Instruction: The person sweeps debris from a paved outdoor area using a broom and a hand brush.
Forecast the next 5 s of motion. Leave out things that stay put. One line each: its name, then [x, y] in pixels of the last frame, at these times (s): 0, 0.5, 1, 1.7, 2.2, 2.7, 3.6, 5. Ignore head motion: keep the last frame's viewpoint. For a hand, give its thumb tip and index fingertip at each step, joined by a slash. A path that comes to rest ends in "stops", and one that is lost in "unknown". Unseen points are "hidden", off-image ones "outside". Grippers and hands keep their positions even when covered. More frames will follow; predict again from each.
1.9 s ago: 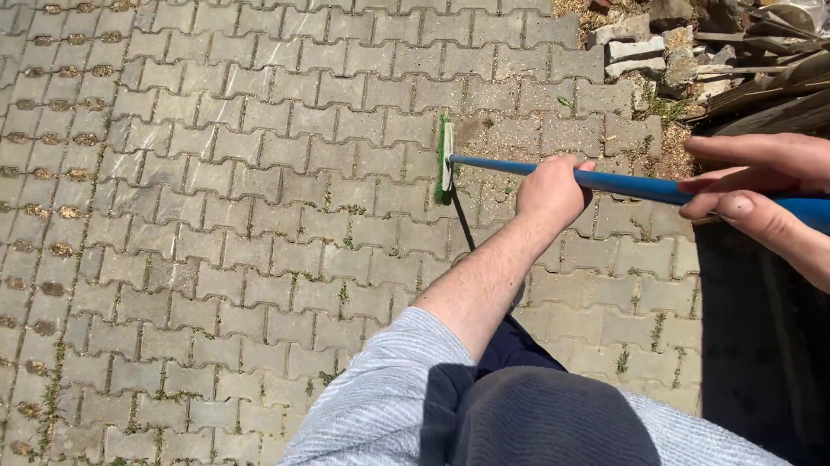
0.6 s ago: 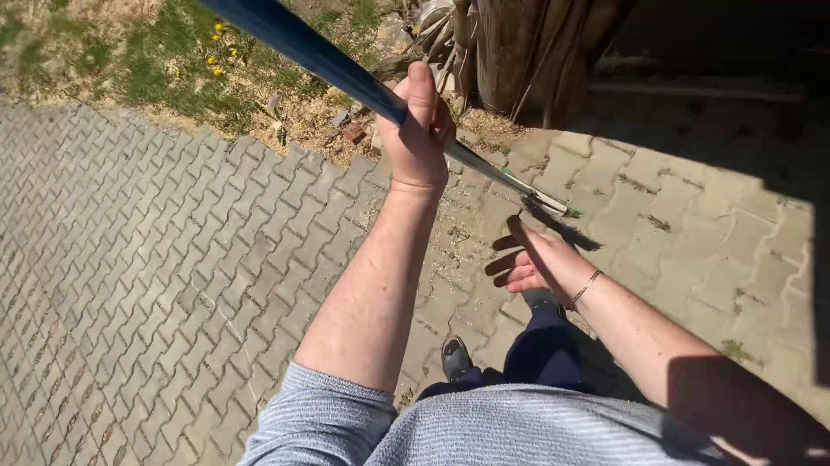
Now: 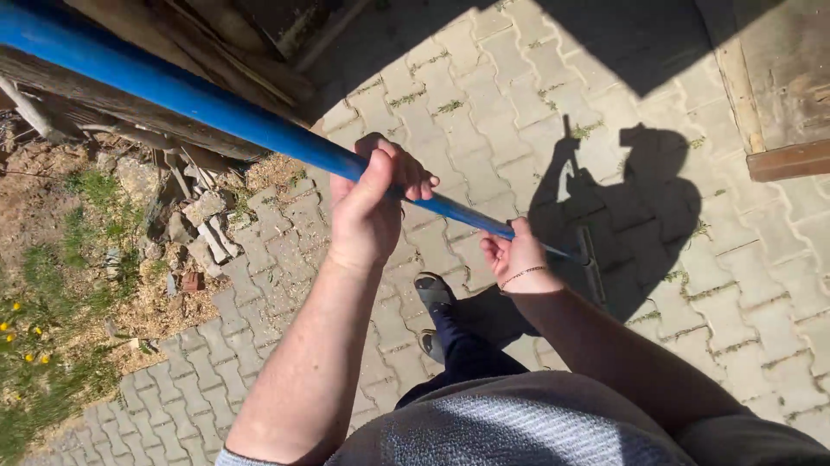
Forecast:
blue-handled broom with green bristles: [438, 205] [385, 184] [490, 207] [458, 210] [333, 275] [244, 310] [270, 287] [282, 263]
left hand: [380, 154]/[398, 188] [196, 33]/[197, 101] [445, 104]/[435, 157] [401, 102]/[385, 161] [33, 250]/[34, 297] outside outside/[1, 348] [105, 272]/[134, 322]
right hand: [510, 221]/[499, 232] [417, 205]/[405, 212] [543, 219]/[524, 231] [509, 227]/[495, 233] [395, 249]/[382, 258] [324, 267]/[311, 274] [371, 264]/[359, 270] [366, 223]/[362, 234]

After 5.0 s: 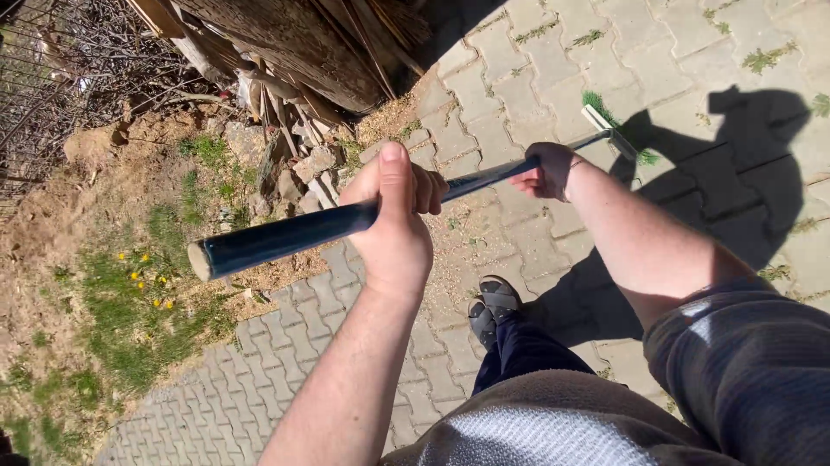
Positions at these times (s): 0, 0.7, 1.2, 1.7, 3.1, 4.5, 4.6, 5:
blue-handled broom with green bristles: [462, 185] [414, 190] [310, 234] [300, 293] [305, 367] [530, 412] [482, 409] outside
left hand: [376, 142]/[399, 206] [288, 174]/[321, 223] outside [89, 357]/[112, 398] outside outside outside outside
right hand: [515, 157]/[509, 171] [470, 163]/[465, 174] [374, 205]/[369, 216] [381, 246]/[379, 249] [401, 316]/[391, 321] [596, 372]/[591, 376] [554, 349]/[544, 354] [529, 400]/[513, 406]

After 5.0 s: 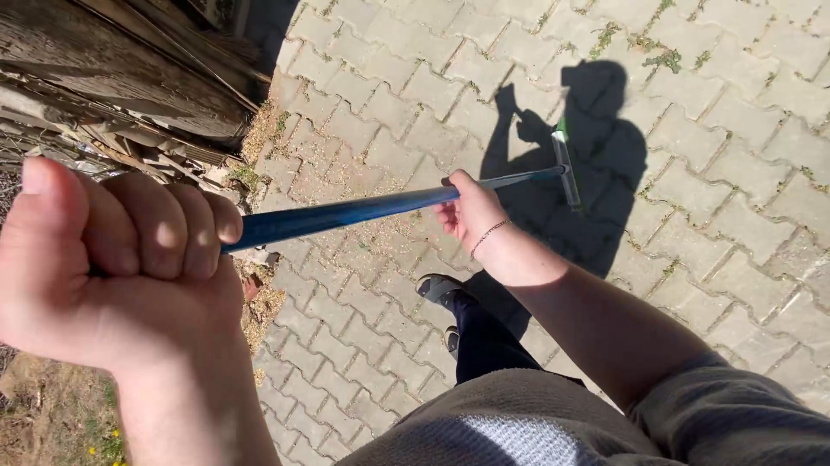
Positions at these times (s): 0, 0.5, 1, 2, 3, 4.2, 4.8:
blue-handled broom with green bristles: [363, 210] [314, 249] [370, 265] [152, 291] [203, 340] [35, 419] [43, 351]
left hand: [98, 186]/[141, 261] [66, 246]/[81, 311] [256, 239]/[256, 300] outside outside/[1, 431] outside outside
right hand: [452, 176]/[444, 192] [379, 226]/[376, 239] [451, 239]/[452, 248] [267, 249]/[262, 268] [326, 279]/[327, 295] [143, 345]/[139, 361] [165, 293]/[168, 310]

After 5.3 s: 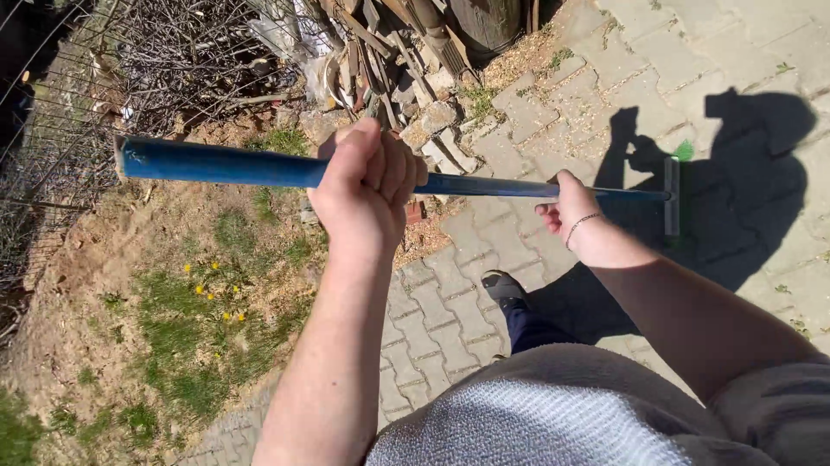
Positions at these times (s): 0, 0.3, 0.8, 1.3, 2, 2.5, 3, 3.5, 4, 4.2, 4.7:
blue-handled broom with green bristles: [460, 185] [378, 169] [398, 160] [442, 131] [355, 132] [446, 91] [301, 99] [308, 108] [407, 96] [332, 154] [407, 224]
left hand: [348, 130]/[345, 185] [192, 116]/[205, 179] [267, 94]/[277, 151] [311, 49]/[331, 119] [76, 52]/[134, 124] [357, 7]/[363, 75] outside/[56, 8] outside/[123, 35] outside/[255, 47] [108, 79]/[116, 153] [264, 252]/[273, 290]
right hand: [544, 179]/[537, 190] [453, 159]/[442, 170] [476, 142]/[467, 153] [533, 115]/[529, 127] [452, 123]/[442, 133] [518, 80]/[520, 84] [388, 112]/[388, 119] [384, 121]/[383, 129] [490, 100]/[500, 108] [391, 148]/[391, 161] [488, 187]/[498, 199]

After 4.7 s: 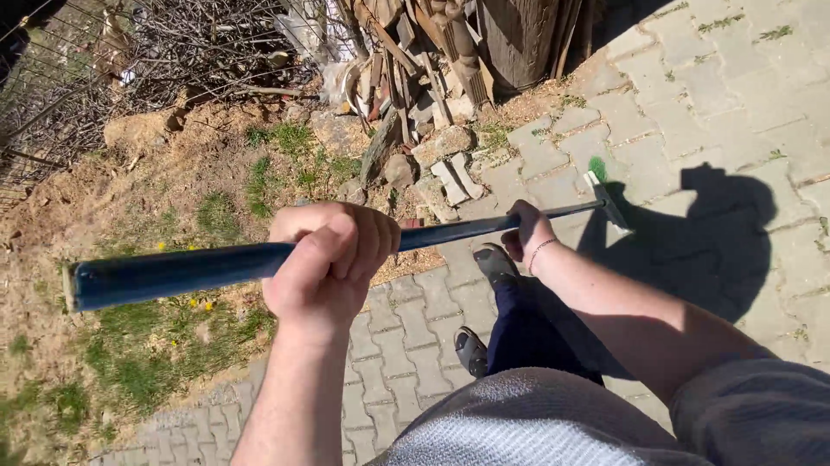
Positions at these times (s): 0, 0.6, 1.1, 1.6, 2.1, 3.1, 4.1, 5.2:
blue-handled broom with green bristles: [434, 234] [399, 296] [302, 273] [376, 240] [399, 225] [308, 261] [328, 349] [433, 438]
left hand: [339, 232]/[328, 275] [215, 370]/[228, 389] [114, 364]/[72, 421] [255, 236]/[271, 281] [249, 204]/[273, 249] [113, 276]/[161, 316] unknown
right hand: [504, 213]/[512, 227] [500, 254]/[495, 263] [373, 231]/[364, 248] [458, 214]/[456, 224] [497, 186]/[494, 195] [374, 232]/[366, 245] [416, 319]/[416, 335] [537, 404]/[523, 408]

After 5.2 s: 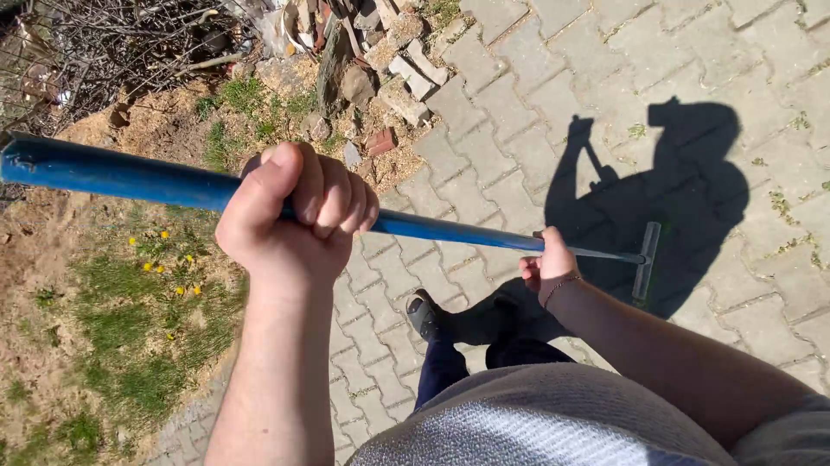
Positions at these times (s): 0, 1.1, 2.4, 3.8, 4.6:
blue-handled broom with green bristles: [421, 228] [267, 212] outside [235, 22] outside
left hand: [278, 159]/[289, 215] outside/[32, 253] unknown
right hand: [537, 227]/[524, 241] [379, 194]/[377, 204] [540, 10]/[530, 25] [337, 81]/[330, 100] [349, 28]/[348, 41]

